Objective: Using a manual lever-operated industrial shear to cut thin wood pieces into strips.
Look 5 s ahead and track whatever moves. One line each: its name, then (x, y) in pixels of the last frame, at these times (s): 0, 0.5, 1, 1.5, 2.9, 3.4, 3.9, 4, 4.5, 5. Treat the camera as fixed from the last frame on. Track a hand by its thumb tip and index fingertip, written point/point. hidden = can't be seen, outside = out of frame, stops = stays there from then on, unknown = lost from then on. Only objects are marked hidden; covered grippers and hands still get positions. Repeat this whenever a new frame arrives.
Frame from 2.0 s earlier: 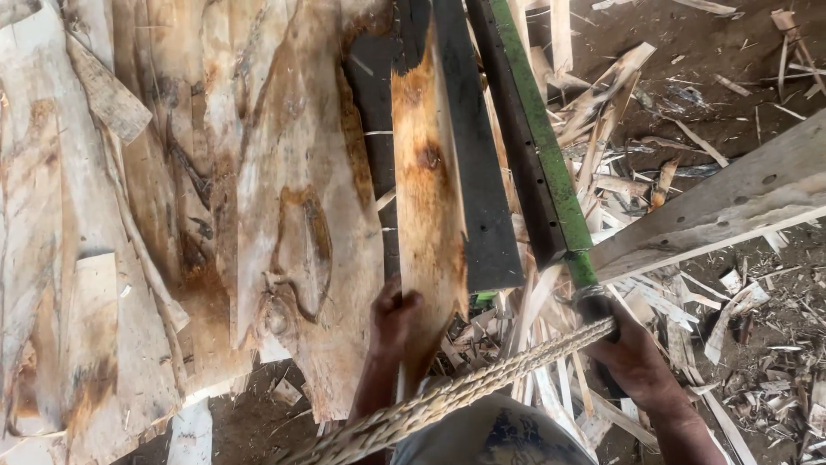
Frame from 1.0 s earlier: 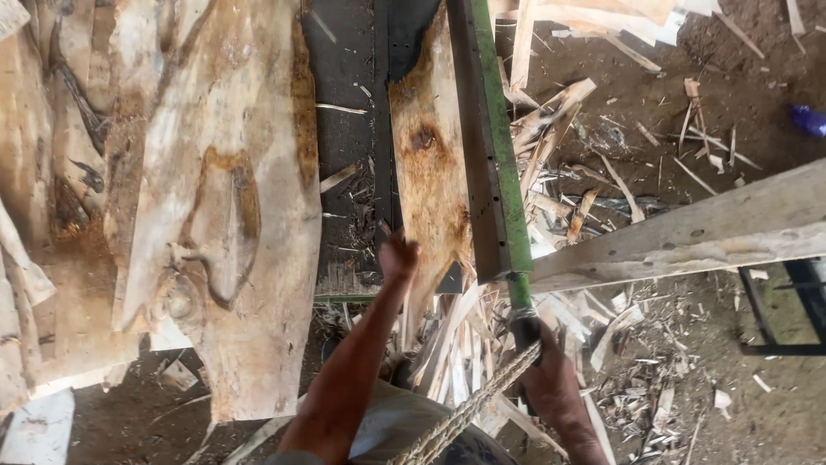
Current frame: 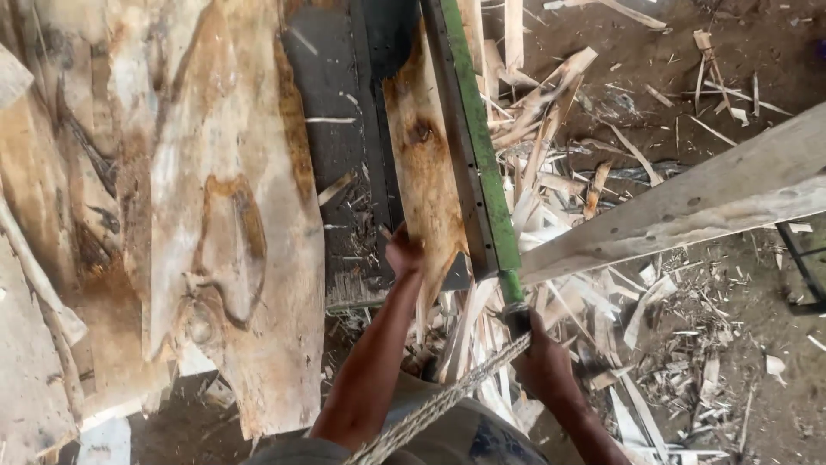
narrow veneer piece with a dark knot: (427, 174) (423, 161) (392, 182) (340, 224) (302, 144) (354, 183) (366, 200) (364, 198) (342, 225) (150, 232)
green shear lever with blade: (478, 149) (467, 152) (473, 138) (480, 145) (473, 141) (481, 144) (480, 145) (469, 152) (491, 136) (510, 77)
left hand: (416, 238)/(413, 222) (417, 237)/(407, 219) (373, 254)/(363, 232) (253, 234)/(270, 218) (341, 214)/(333, 195) (344, 203)/(343, 202) (362, 219)/(362, 217) (354, 219)/(356, 220) (342, 241)/(337, 229) (101, 267)/(128, 263)
right hand: (528, 349)/(529, 309) (495, 334)/(502, 313) (517, 346)/(524, 320) (520, 337)/(516, 315) (525, 329)/(525, 316) (533, 338)/(532, 324) (521, 332)/(513, 321) (487, 339)/(493, 329) (526, 352)/(525, 326) (537, 284)/(535, 270)

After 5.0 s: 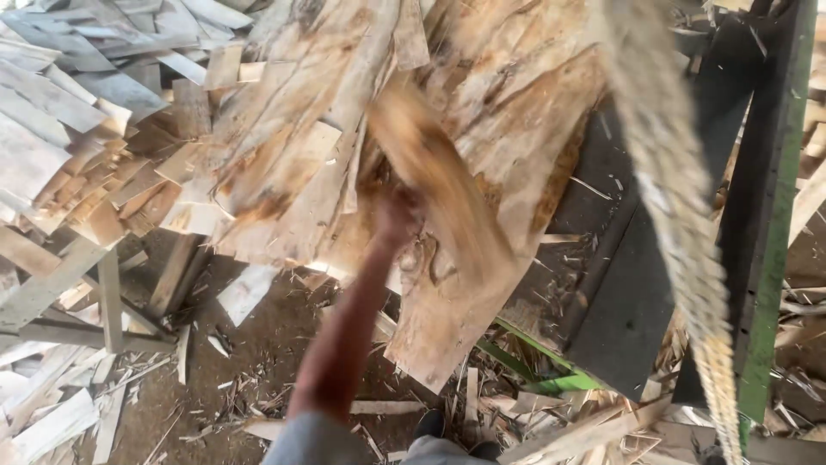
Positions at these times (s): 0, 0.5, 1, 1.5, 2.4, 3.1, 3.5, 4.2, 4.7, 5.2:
green shear lever with blade: (768, 252) (785, 298) (734, 266) (734, 266) (734, 266) (734, 266) (734, 266) (734, 266) (734, 266) (734, 284)
long pale pointed veneer strip: hidden hidden hidden hidden hidden (817, 288) outside (701, 300) (605, 169) (496, 241)
large veneer sheet with an oval hole: (510, 187) (530, 195) (490, 191) stops
left hand: (402, 188)/(414, 196) (527, 299)/(535, 288) (597, 315)/(584, 296) (603, 307)/(587, 281) (597, 306)/(575, 280) (607, 322)/(585, 296) (605, 331)/(587, 304) (655, 265)/(637, 281) (612, 214)/(599, 199) (561, 277)/(549, 271)
right hand: (690, 444)/(693, 432) outside/(768, 453) (602, 447)/(601, 429) (604, 361)/(612, 355) (606, 340)/(606, 339) outside outside (656, 377)/(606, 367) (736, 401)/(708, 372) outside

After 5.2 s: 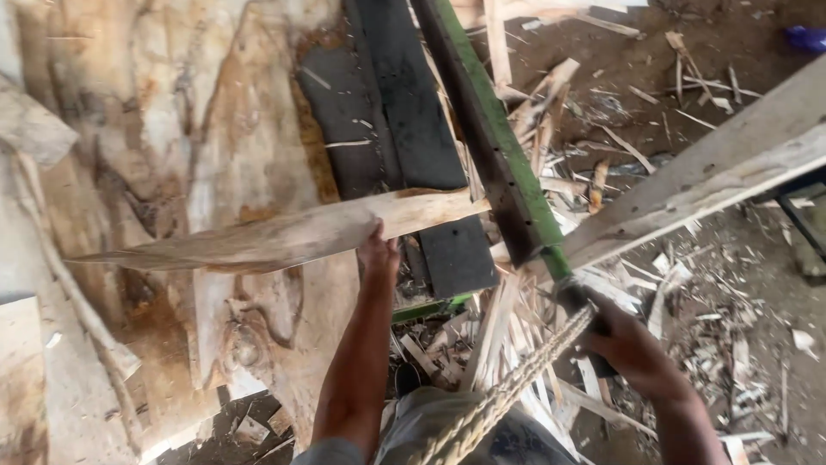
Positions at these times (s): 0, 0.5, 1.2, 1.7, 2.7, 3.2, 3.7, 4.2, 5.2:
green shear lever with blade: (490, 129) (484, 149) (477, 150) (492, 133) (492, 136) (485, 147) (505, 127) (490, 144) (492, 141)
long pale pointed veneer strip: (303, 236) (328, 242) (344, 234) (401, 208) (398, 230) (391, 229) (388, 230) (370, 215) (424, 177)
left hand: (380, 221)/(369, 221) (377, 239)/(375, 237) (386, 236)/(387, 235) (388, 247)/(387, 248) (344, 226)/(349, 234) (376, 247)/(377, 252) (375, 246)/(371, 245) (364, 224)/(354, 220) (433, 230)/(413, 216)
right hand: (572, 336)/(568, 290) (573, 338)/(558, 311) (530, 345)/(538, 326) (585, 330)/(579, 302) (566, 325)/(567, 310) (559, 337)/(562, 320) (586, 322)/(587, 286) (572, 342)/(558, 319) (575, 332)/(570, 301)

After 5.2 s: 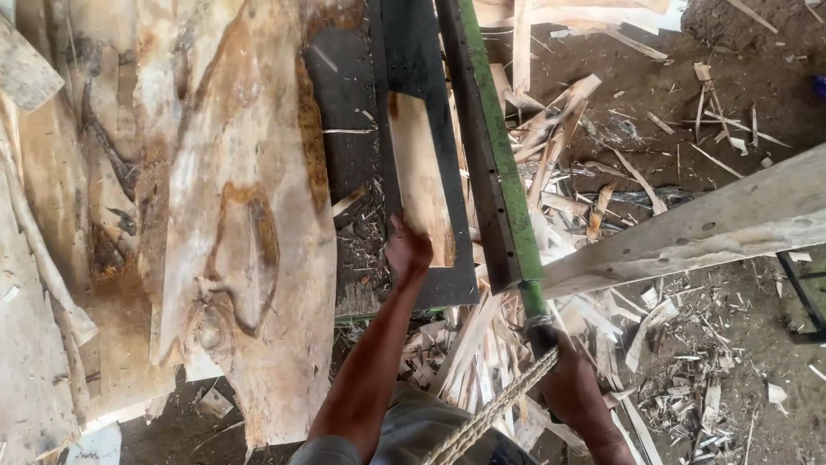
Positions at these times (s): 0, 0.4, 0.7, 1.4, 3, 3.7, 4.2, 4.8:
green shear lever with blade: (493, 155) (504, 154) (491, 160) (488, 158) (460, 152) stops
long pale pointed veneer strip: (421, 178) (434, 180) (439, 176) (441, 167) hidden hidden hidden hidden
large veneer sheet with an oval hole: (248, 183) (248, 183) (248, 183) (248, 183) (248, 183) (251, 207) (188, 245) (207, 263)
left hand: (422, 235)/(405, 217) (437, 233)/(410, 205) (436, 220)/(420, 196) (433, 219)/(414, 191) outside (270, 381)/(274, 367) outside/(125, 442) (144, 404)/(117, 379)
right hand: (547, 364)/(548, 331) (533, 362)/(538, 333) (519, 359)/(528, 337) (532, 344)/(525, 336) (606, 278)/(596, 279) (359, 397)/(361, 384) (236, 427)/(244, 409) (324, 332)/(333, 320)

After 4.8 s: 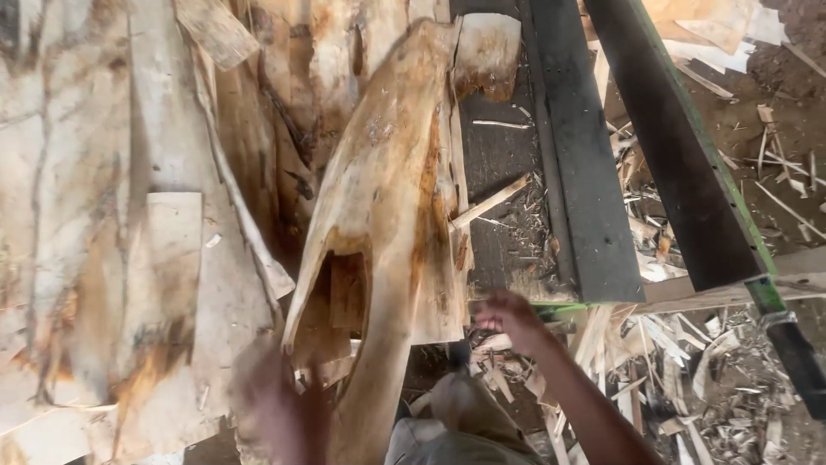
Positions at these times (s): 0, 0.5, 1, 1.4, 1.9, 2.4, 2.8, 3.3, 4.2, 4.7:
large veneer sheet with an oval hole: (374, 226) (373, 248) (357, 236) (357, 236) (357, 236) (357, 236) (379, 241) (394, 214) (494, 199) (491, 192)
short white veneer piece with a brown end: (488, 56) (488, 56) (481, 54) (501, 26) (519, 149) (425, 50) (163, 108) stops
left hand: (328, 356)/(302, 328) (431, 202)/(404, 179) (428, 214)/(400, 192) (427, 220)/(401, 196) (433, 213)/(404, 188) (439, 211)/(415, 190) (393, 390)/(381, 378) (398, 353)/(392, 348) (519, 330)/(500, 305) unknown
right hand: (479, 304)/(475, 295) (475, 139)/(470, 138) (451, 93)/(455, 101) (516, 74)/(523, 69) (518, 205)/(518, 203) (451, 132)/(450, 127) (384, 291)/(386, 267) (440, 369)/(441, 342) (569, 353)/(570, 330) (576, 367)/(573, 356)

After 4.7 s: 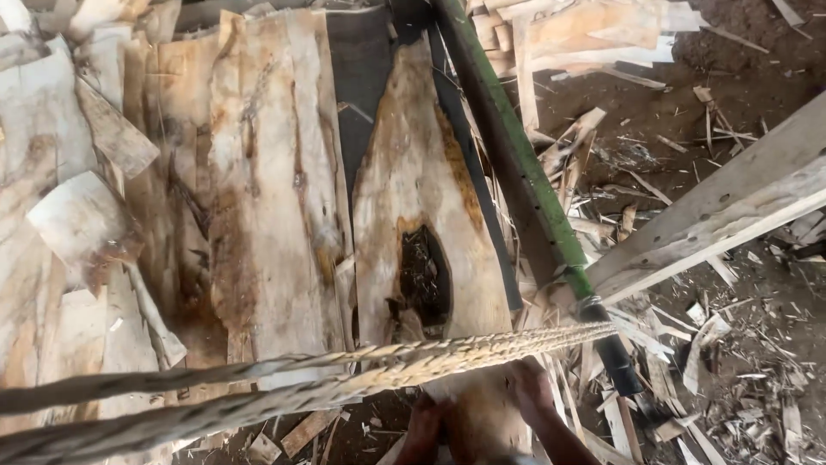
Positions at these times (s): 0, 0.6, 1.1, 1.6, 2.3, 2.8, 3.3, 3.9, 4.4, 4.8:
green shear lever with blade: (516, 161) (516, 161) (519, 152) (520, 149) (505, 152) (523, 136) (522, 146) (521, 150) (506, 165) (530, 157)
large veneer sheet with an oval hole: (423, 220) (426, 208) (427, 202) (435, 204) (437, 194) (431, 175) (435, 171) (428, 166) (429, 151) (406, 176)
right hand: (514, 371)/(512, 360) (580, 333)/(567, 318) (583, 332)/(573, 309) (586, 327)/(580, 289) (568, 342)/(569, 306) (601, 333)/(602, 295) (601, 338)/(600, 307) (609, 315)/(594, 294) (556, 353)/(562, 334) (599, 333)/(589, 317)

